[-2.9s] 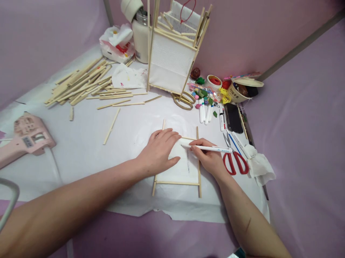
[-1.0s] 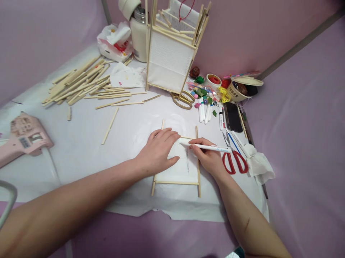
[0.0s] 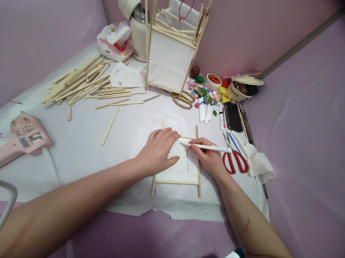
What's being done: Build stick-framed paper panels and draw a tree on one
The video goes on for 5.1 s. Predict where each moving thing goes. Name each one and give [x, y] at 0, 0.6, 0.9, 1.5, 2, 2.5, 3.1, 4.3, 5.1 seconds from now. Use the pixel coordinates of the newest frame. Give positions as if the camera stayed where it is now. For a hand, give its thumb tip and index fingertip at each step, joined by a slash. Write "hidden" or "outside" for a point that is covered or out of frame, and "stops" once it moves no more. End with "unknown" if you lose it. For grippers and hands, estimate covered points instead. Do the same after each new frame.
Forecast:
white marker pen: [206, 147] [207, 146] [207, 146] [208, 146] [208, 147] [208, 146] [208, 146] [211, 146] [213, 146]
right hand: [192, 145]/[189, 144] [193, 144]/[191, 145] [193, 145]/[191, 145] [193, 144]/[191, 144] [194, 144]/[192, 145] [194, 144]/[192, 145] [195, 143]/[192, 144] [196, 144]/[194, 145] [198, 143]/[197, 146]

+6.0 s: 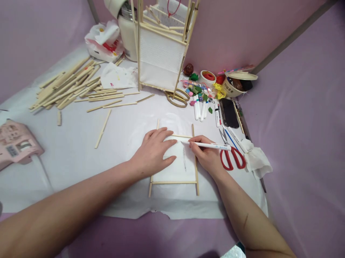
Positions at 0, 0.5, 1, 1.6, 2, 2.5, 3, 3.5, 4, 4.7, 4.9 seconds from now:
white marker pen: [206, 145] [207, 146] [207, 145] [209, 145] [209, 146] [208, 145] [209, 145] [225, 149] [210, 149] stops
right hand: [191, 143]/[190, 144] [193, 143]/[191, 145] [192, 142]/[190, 144] [193, 143]/[192, 145] [194, 143]/[193, 145] [194, 143]/[193, 145] [195, 143]/[193, 145] [205, 142]/[202, 143] [195, 144]/[194, 145] stops

